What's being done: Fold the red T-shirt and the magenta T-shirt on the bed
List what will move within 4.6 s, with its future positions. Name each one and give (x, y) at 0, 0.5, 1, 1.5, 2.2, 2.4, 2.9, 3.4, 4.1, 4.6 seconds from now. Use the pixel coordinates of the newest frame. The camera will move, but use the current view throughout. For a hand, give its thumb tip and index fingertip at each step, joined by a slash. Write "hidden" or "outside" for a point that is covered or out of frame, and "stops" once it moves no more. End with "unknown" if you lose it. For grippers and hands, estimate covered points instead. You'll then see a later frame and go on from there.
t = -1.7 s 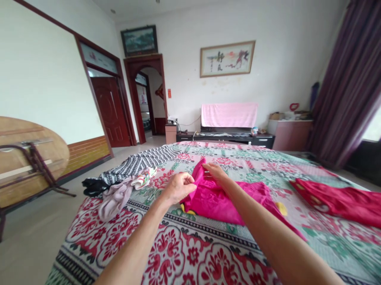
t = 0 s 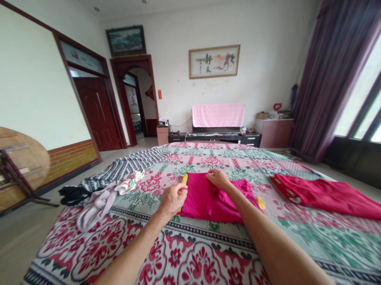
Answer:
magenta T-shirt with yellow print: (215, 199) (216, 199) (217, 200) (216, 200) (214, 201) (214, 201) (214, 200) (213, 200) (216, 201) (198, 196)
left hand: (187, 191)/(189, 189) (194, 206)/(192, 194) (200, 205)/(201, 198) (204, 194)/(204, 190) (200, 190)/(202, 188) (201, 191)/(203, 188) (204, 190)/(205, 193) (183, 186)/(180, 191) (184, 208)/(173, 208) (169, 190)/(169, 190)
right hand: (209, 176)/(208, 173) (217, 175)/(214, 174) (220, 192)/(215, 191) (218, 193)/(213, 193) (217, 196)/(211, 194) (219, 196)/(210, 197) (218, 190)/(212, 188) (216, 194)/(210, 194) (192, 177)/(189, 171) (187, 169)/(183, 168)

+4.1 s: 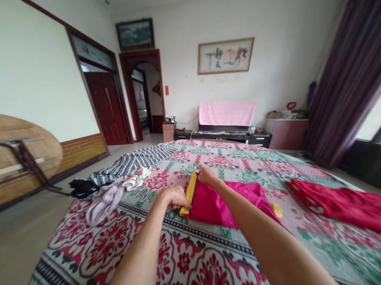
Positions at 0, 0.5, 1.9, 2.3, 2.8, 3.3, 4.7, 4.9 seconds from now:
magenta T-shirt with yellow print: (226, 204) (207, 197) (233, 203) (230, 204) (230, 203) (232, 199) (233, 200) (234, 207)
left hand: (192, 209)/(181, 208) (178, 190)/(177, 190) (220, 193)/(219, 197) (215, 197)/(214, 198) (211, 195)/(208, 199) (206, 218)/(207, 210) (210, 216)/(209, 215) (216, 218)/(209, 213)
right hand: (200, 177)/(196, 171) (195, 168)/(191, 167) (244, 188)/(233, 176) (245, 191)/(240, 181) (241, 187)/(238, 180) (225, 224)/(215, 212) (223, 208)/(218, 206) (237, 197)/(233, 197)

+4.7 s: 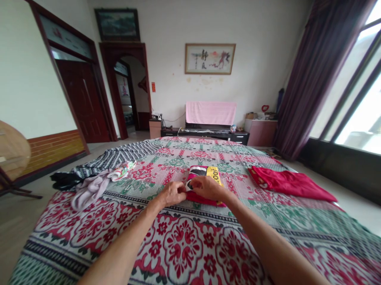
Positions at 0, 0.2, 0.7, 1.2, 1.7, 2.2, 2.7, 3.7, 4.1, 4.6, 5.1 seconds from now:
magenta T-shirt with yellow print: (204, 182) (204, 187) (205, 186) (206, 186) (206, 185) (201, 185) (198, 186) (199, 185) (199, 186) (198, 185) (195, 175)
left hand: (186, 196)/(185, 195) (190, 196)/(185, 193) (184, 194)/(189, 193) (192, 194)/(192, 193) (197, 198)/(201, 198) (185, 187)/(188, 188) (174, 185)/(181, 186) (177, 193)/(187, 189) (181, 189)/(187, 190) (181, 187)/(187, 186) (177, 175)/(180, 176)
right hand: (196, 189)/(192, 187) (207, 179)/(204, 179) (207, 186)/(209, 188) (223, 176)/(221, 177) (214, 171)/(216, 168) (214, 173)/(212, 168) (214, 177)/(212, 173) (225, 180)/(215, 173) (223, 182)/(211, 171) (218, 179)/(212, 176) (216, 164)/(214, 168)

